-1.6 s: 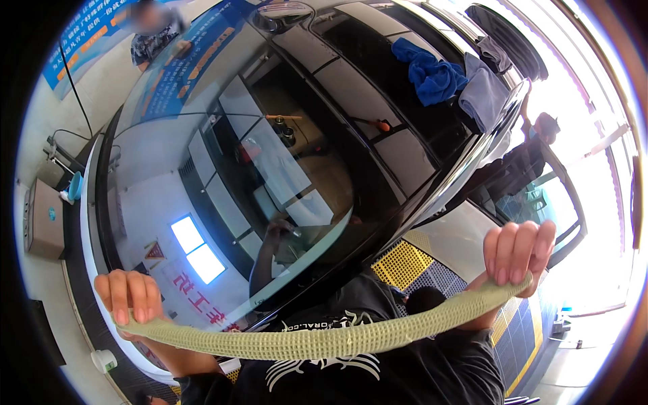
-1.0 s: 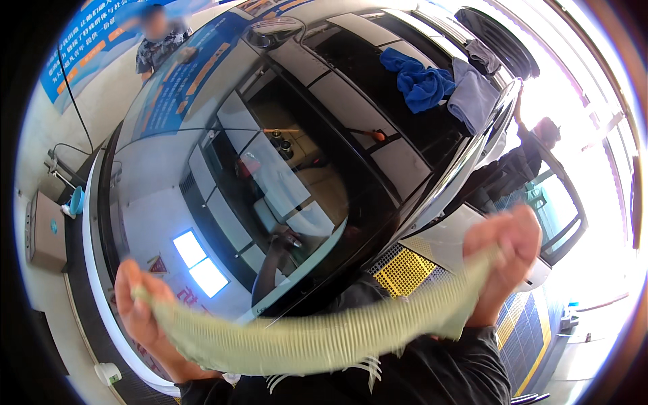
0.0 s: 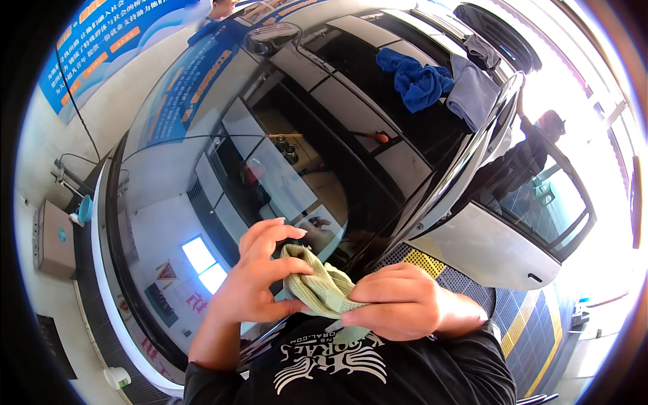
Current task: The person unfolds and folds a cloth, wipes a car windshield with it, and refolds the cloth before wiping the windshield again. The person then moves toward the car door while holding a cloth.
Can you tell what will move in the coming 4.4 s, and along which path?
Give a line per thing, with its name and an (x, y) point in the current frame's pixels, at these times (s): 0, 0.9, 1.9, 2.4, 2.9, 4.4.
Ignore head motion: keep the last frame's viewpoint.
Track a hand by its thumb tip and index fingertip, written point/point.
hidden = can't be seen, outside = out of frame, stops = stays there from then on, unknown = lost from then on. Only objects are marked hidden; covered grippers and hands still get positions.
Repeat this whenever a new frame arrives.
light green waffle-weave cloth: (324, 289) (314, 250) (323, 268) (258, 275) (239, 288) (257, 247)
left hand: (303, 301)/(307, 272) (347, 260)/(346, 230) (331, 293)/(345, 267) (275, 273)/(256, 246) (243, 276)/(221, 268) (180, 239)/(203, 224)
right hand: (361, 317)/(350, 307) (406, 180)/(407, 160) (413, 187)/(425, 157) (443, 178)/(449, 148) (446, 187)/(451, 154) (446, 185)/(449, 156)

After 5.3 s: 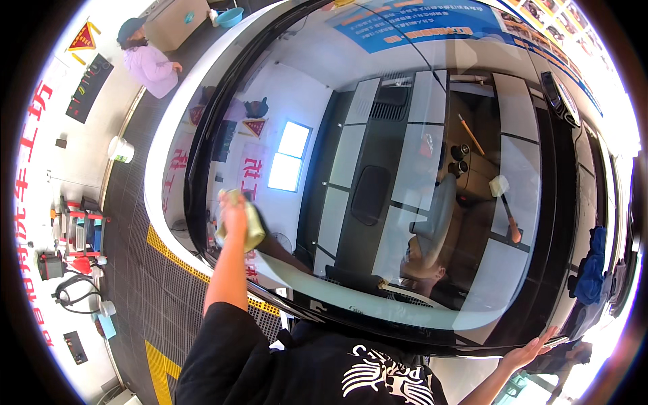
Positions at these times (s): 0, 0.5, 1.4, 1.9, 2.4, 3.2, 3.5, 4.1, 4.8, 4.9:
light green waffle-weave cloth: (241, 221) (442, 245) (240, 188) (503, 235) (227, 166) (441, 157) (256, 149) (391, 194) (470, 291) (474, 298)
left hand: (244, 193)/(229, 185) (472, 287)/(486, 255) (245, 166)/(235, 164) (520, 268)/(539, 243) (228, 151)/(220, 152) (455, 179)/(468, 149) (267, 129)/(261, 130) (353, 138)/(404, 137) (440, 216)/(489, 237) (450, 230)/(482, 251)
right hand: (538, 340)/(553, 325) (538, 339)/(555, 324) (536, 340)/(553, 325) (536, 344)/(551, 328) (543, 337)/(556, 323) (541, 340)/(550, 330) (533, 350)/(542, 340) (534, 336)/(537, 323) (513, 314)/(532, 310) (513, 346)/(534, 338)

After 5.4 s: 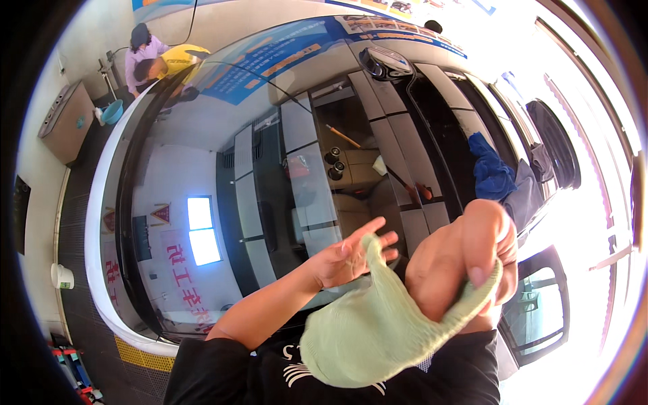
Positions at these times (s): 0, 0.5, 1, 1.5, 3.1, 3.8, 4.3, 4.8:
light green waffle-weave cloth: (380, 329) (397, 307) (377, 267) (356, 246) (380, 245) (226, 230) (331, 244) (225, 251)
left hand: (345, 240)/(382, 220) (323, 302)/(341, 278) (230, 273)/(232, 258) (310, 278)/(308, 254) (362, 240)/(359, 198) (214, 231)/(207, 218) (344, 274)/(339, 236) (231, 259)/(220, 244)
right hand: (487, 304)/(476, 245) (531, 274)/(530, 255) (535, 296)/(543, 287) (414, 281)/(408, 269) (431, 230)/(441, 211) (463, 247)/(473, 225) (473, 266)/(491, 248) (470, 258)/(483, 240)

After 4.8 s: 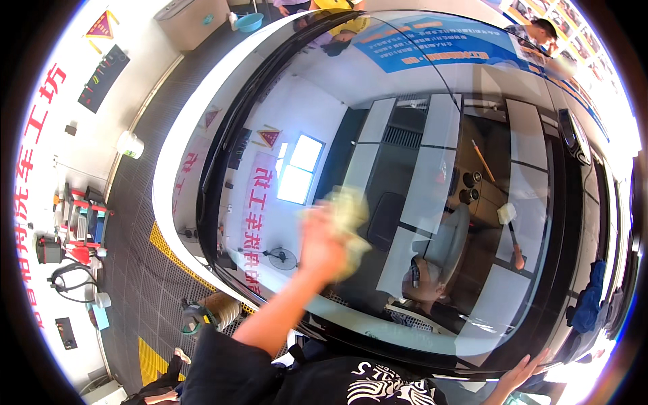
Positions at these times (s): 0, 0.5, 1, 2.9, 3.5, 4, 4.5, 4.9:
light green waffle-weave cloth: (339, 231) (429, 183) (356, 175) (350, 223) (410, 276) (467, 325) (456, 311) (396, 224)
left hand: (342, 243)/(336, 221) (455, 205)/(453, 184) (355, 180)/(351, 157) (351, 215)/(353, 198) (331, 191)/(329, 169) (446, 346)/(475, 328) (442, 326)/(469, 312) (398, 238)/(411, 215)
right hand: (531, 357)/(547, 348) (530, 359)/(546, 349) (526, 360)/(537, 352) (507, 383)/(529, 373) (485, 381)/(513, 372) unknown

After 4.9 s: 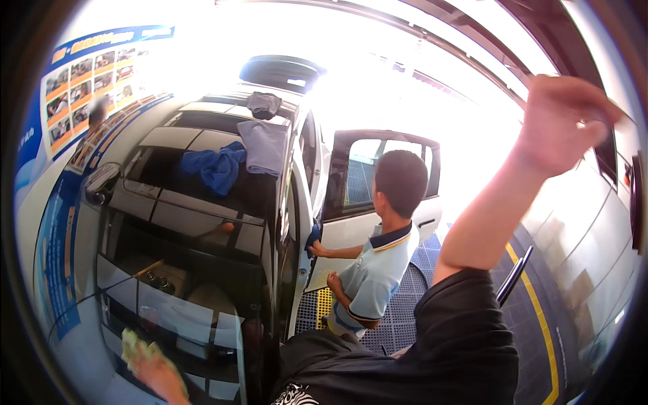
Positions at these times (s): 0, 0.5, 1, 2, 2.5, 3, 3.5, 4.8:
light green waffle-weave cloth: (145, 357) (134, 344) (124, 329) (109, 258) hidden (110, 381) hidden (121, 390)
right hand: (570, 96)/(555, 77) (241, 273)/(230, 254) (235, 280)/(221, 256) (265, 255)/(256, 228) (270, 235)/(267, 218) (277, 248)/(267, 220) unknown

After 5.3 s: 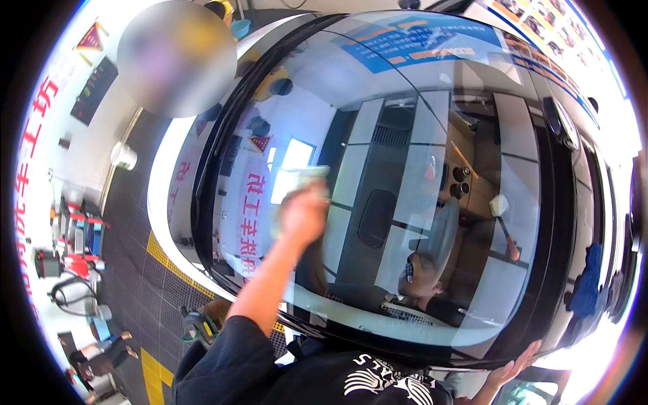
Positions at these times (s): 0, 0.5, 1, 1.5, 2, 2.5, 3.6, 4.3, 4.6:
light green waffle-weave cloth: (302, 197) (400, 260) (308, 264) (206, 254) (477, 268) (483, 90) (472, 330) (508, 331) (439, 331)
left hand: (318, 210)/(319, 205) (412, 297)/(420, 285) (333, 287)/(337, 268) (217, 238)/(213, 233) (467, 303)/(482, 286) (498, 104)/(491, 97) (451, 354)/(466, 344) (492, 352)/(506, 343) (426, 350)/(433, 344)
right hand: (514, 361)/(535, 342) (512, 361)/(534, 339) (514, 361)/(535, 341) (504, 358)/(527, 338) (502, 362)/(526, 340) (508, 337)/(527, 315) (528, 356)/(547, 337) stops

